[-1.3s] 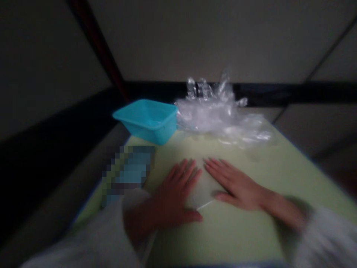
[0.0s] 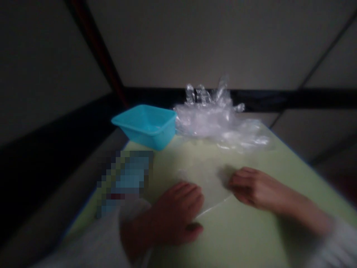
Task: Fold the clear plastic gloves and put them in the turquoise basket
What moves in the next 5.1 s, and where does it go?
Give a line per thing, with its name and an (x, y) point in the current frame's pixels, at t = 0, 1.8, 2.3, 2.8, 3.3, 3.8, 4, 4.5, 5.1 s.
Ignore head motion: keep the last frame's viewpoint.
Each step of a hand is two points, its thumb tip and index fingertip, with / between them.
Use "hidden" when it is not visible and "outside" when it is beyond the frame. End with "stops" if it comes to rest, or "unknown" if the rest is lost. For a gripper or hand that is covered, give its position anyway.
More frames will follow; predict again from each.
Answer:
clear plastic glove: (209, 186) (213, 202) (211, 188) (208, 190) stops
left hand: (202, 228)/(203, 206) (192, 179)/(194, 184) (190, 195)/(182, 165) (175, 168)/(168, 159) (177, 171)/(175, 166) (192, 190)/(196, 175) (201, 203)/(203, 174) (202, 209)/(201, 173) (201, 208)/(205, 177)
right hand: (234, 194)/(235, 196) (230, 172)/(235, 182) (230, 168)/(235, 176) (233, 187)/(229, 180) (232, 203)/(220, 165) (218, 204)/(211, 167) (218, 206)/(211, 168) unknown

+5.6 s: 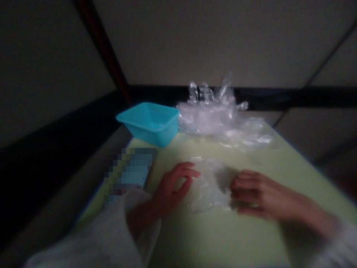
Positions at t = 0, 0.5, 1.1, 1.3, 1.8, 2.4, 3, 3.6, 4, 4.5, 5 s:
clear plastic glove: (210, 185) (210, 185) (208, 185) (206, 185) (206, 184) (207, 178) (207, 168) (205, 168) (204, 169) (203, 168) (211, 170)
left hand: (192, 180)/(197, 172) (196, 181)/(196, 169) (196, 180)/(195, 169) (192, 175)/(191, 167) (185, 171)/(183, 164) (186, 170)/(183, 163) (182, 170)/(182, 162) (185, 169)/(183, 162) (184, 170)/(182, 160) (182, 171)/(181, 160) (191, 185)/(198, 169)
right hand: (238, 214)/(234, 204) (235, 209)/(242, 214) (234, 208)/(238, 211) (234, 203)/(229, 201) (234, 194)/(228, 192) (235, 184)/(228, 183) (226, 167)/(232, 173) (225, 164)/(225, 158) (224, 167)/(220, 158) (218, 182)/(214, 157) (234, 162)/(223, 154)

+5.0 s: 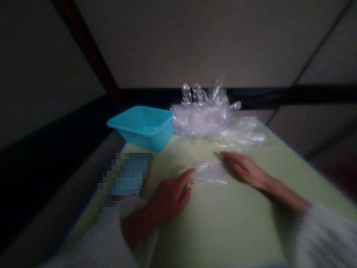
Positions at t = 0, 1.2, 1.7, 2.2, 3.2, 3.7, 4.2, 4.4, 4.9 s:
right hand: (230, 161)/(219, 154) (233, 189)/(221, 188) (229, 189)/(220, 189) (229, 187)/(222, 190) (231, 187)/(224, 192) (229, 195)/(223, 199) (224, 209)/(215, 205) (226, 189)/(216, 187) (216, 219)/(195, 189)

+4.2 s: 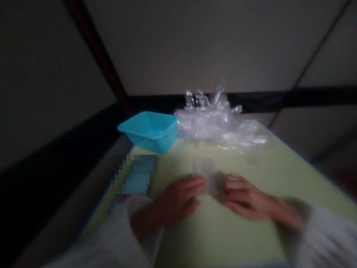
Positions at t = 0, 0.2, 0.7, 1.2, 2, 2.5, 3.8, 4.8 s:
clear plastic glove: (205, 176) (204, 174) (204, 173) (203, 166) (203, 174) (204, 171) (204, 175) (205, 174)
left hand: (200, 202)/(208, 188) (207, 235)/(217, 193) (209, 246)/(217, 202) (209, 248)/(218, 199) (206, 245)/(219, 199) (204, 228)/(213, 190) (196, 197)/(200, 190) (205, 227)/(214, 191)
right hand: (226, 208)/(217, 204) (228, 188)/(217, 187) (218, 217)/(198, 188) (207, 196)/(191, 175) (205, 163)/(200, 157) (218, 198)/(222, 194) (216, 196)/(215, 196) (231, 198)/(231, 205)

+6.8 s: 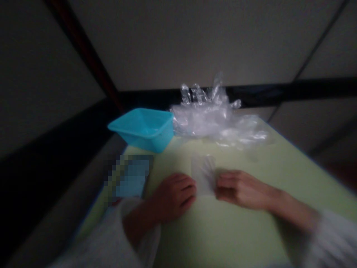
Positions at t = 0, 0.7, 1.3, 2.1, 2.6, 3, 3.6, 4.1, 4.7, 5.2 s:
clear plastic glove: (204, 176) (204, 174) (202, 177) (203, 173) (202, 168) (197, 169) (200, 171) (200, 172) (202, 171) (201, 169)
left hand: (195, 195)/(198, 195) (198, 196)/(198, 193) (197, 196)/(200, 199) (190, 182)/(193, 171) (191, 178)/(188, 164) (190, 177)/(189, 163) (198, 185)/(200, 164) (197, 187)/(201, 168) (197, 191)/(197, 166) (197, 192)/(200, 167)
right hand: (218, 197)/(225, 199) (218, 191)/(223, 196) (215, 194)/(211, 192) (212, 174)/(214, 177) (214, 160)/(215, 154) (201, 197)/(196, 168) (202, 193)/(198, 163) (201, 197)/(198, 166) (208, 187)/(203, 168) (209, 179)/(209, 181)

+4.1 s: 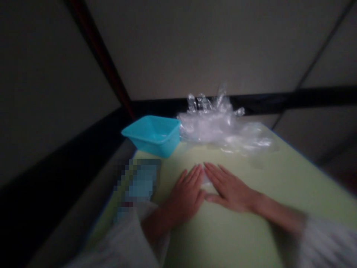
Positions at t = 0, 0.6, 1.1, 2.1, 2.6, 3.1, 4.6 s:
clear plastic glove: (205, 177) (207, 176) (207, 174) (207, 181) (208, 176) (225, 165) (218, 182)
turquoise plastic basket: (153, 136) (153, 136) (153, 136) (153, 136) (153, 136) (140, 122) (227, 177)
left hand: (203, 192)/(206, 173) (203, 196)/(203, 170) (203, 196)/(205, 172) (199, 179)/(197, 179) (150, 140)/(153, 142) (149, 140)/(145, 149) (203, 199)/(205, 191)
right hand: (207, 202)/(204, 170) (214, 192)/(209, 172) (215, 184)/(214, 186) (209, 184)/(211, 180) (210, 177)/(209, 174) (231, 164)/(228, 163) (223, 169)/(209, 160)

